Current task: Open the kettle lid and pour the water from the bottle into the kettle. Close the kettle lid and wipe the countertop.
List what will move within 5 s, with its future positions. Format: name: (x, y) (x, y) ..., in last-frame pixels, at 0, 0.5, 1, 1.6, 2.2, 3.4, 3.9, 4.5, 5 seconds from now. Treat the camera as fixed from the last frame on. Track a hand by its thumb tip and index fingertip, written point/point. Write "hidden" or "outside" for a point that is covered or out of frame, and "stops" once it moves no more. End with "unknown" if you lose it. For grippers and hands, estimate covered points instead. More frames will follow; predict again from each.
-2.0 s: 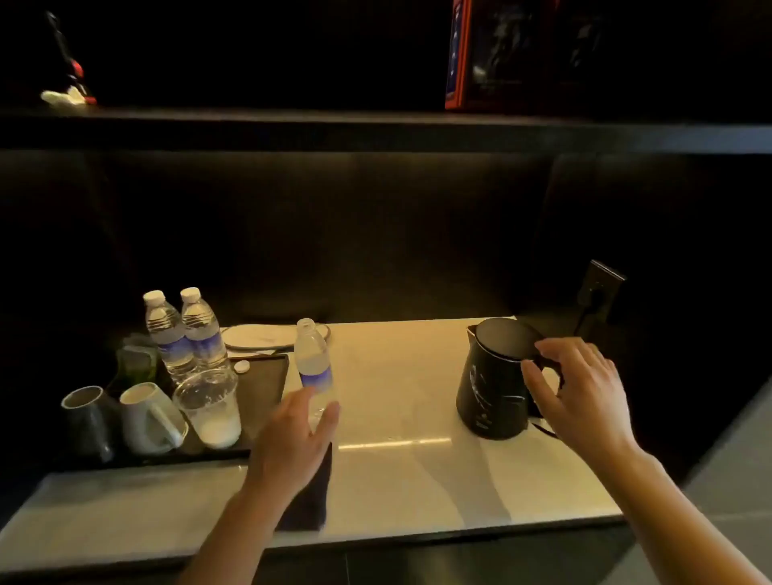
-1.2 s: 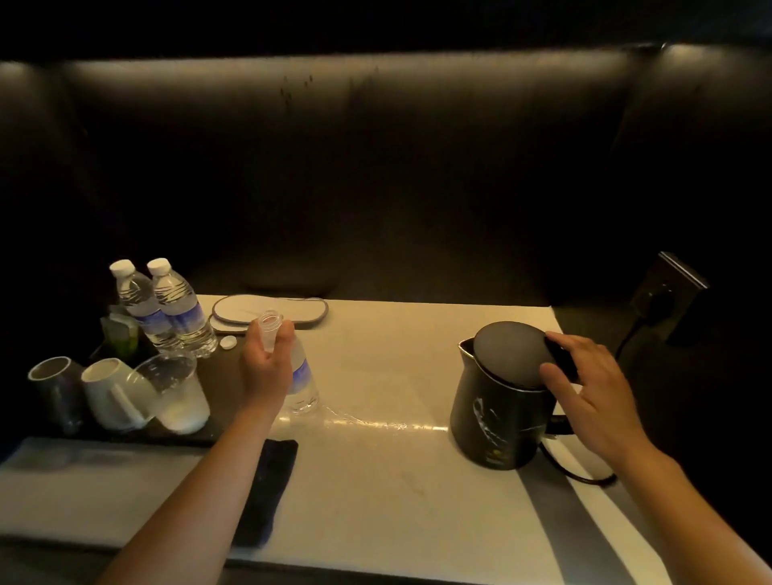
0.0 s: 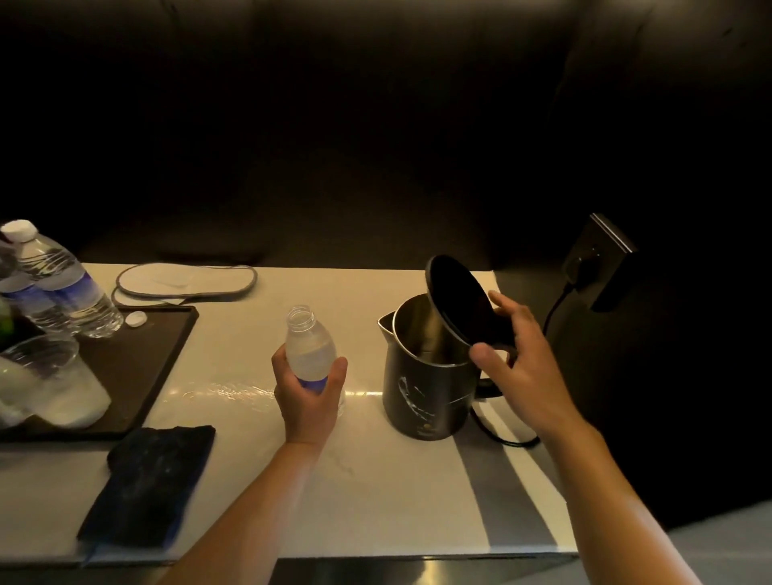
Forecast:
uncapped clear water bottle with blue label: (311, 359) (327, 337) (337, 324) (328, 301) (330, 295) (330, 320) (310, 314) (277, 324) (280, 327)
left hand: (342, 358)/(299, 337) (343, 325)/(331, 302) (370, 337)/(383, 304) (365, 319)/(375, 284) (365, 320)/(371, 291) (365, 333)/(373, 294) (330, 318)/(316, 284) (302, 321)/(264, 299) (363, 363)/(356, 336)
right hand: (466, 345)/(482, 298) (510, 327)/(499, 298) (505, 324)/(506, 287) (503, 327)/(504, 289) (504, 327)/(503, 289) (505, 325)/(503, 289) (507, 330)/(505, 291) (513, 334)/(504, 303) (512, 303)/(503, 268)

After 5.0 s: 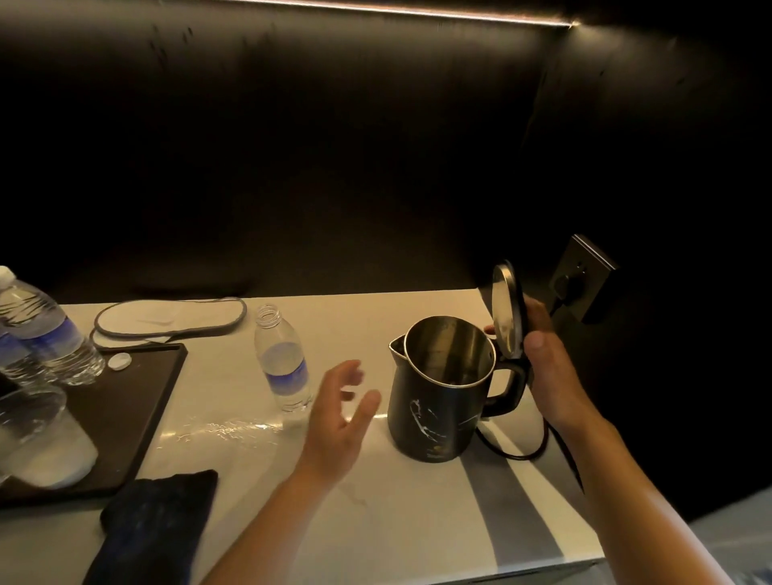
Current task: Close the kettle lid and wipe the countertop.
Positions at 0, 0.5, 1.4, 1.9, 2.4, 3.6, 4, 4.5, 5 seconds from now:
dark cleaning cloth: (152, 530) (152, 530) (150, 537) (276, 506) (420, 451) (426, 408) (412, 411) (396, 405) (384, 380)
left hand: (374, 391)/(361, 363) (410, 368)/(413, 346) (199, 504)/(188, 466) (267, 499)/(269, 470) (436, 409)/(400, 380) (405, 378)/(390, 344) (392, 376)/(396, 351) (387, 391)/(386, 364) (385, 361)/(404, 342)
right hand: (517, 324)/(502, 290) (443, 360)/(450, 307) (428, 367)/(454, 309) (431, 365)/(457, 309) (453, 346)/(467, 320) (465, 336)/(452, 307) (464, 332)/(444, 307) (458, 324)/(445, 306) (450, 312)/(433, 309)

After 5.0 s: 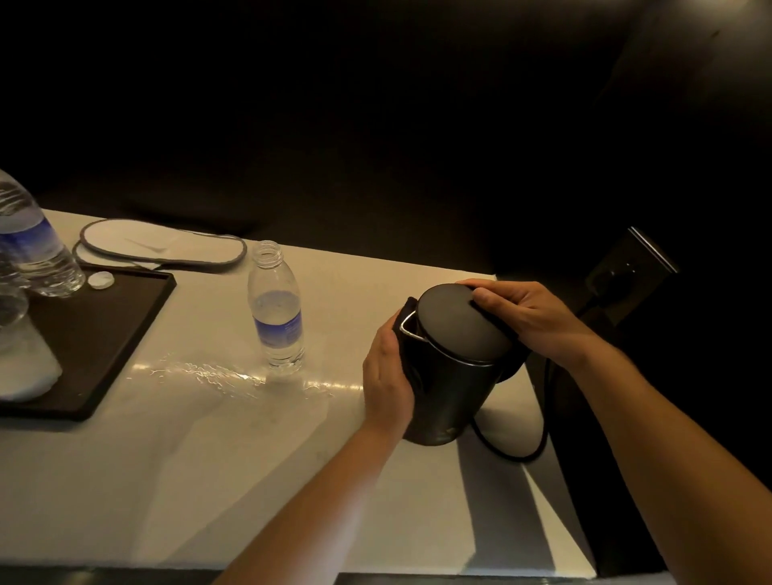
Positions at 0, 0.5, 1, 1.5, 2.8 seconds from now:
dark cleaning cloth: (405, 344) (397, 353) (398, 372) (386, 372) (141, 463)
left hand: (391, 330)/(414, 314) (400, 309)/(436, 320) (388, 344)/(412, 334) (388, 377)/(384, 348) (197, 463)/(200, 409)
right hand: (475, 288)/(456, 282) (477, 285)/(457, 287) (502, 294)/(480, 323) (489, 339)/(491, 348) (527, 345)/(501, 382)

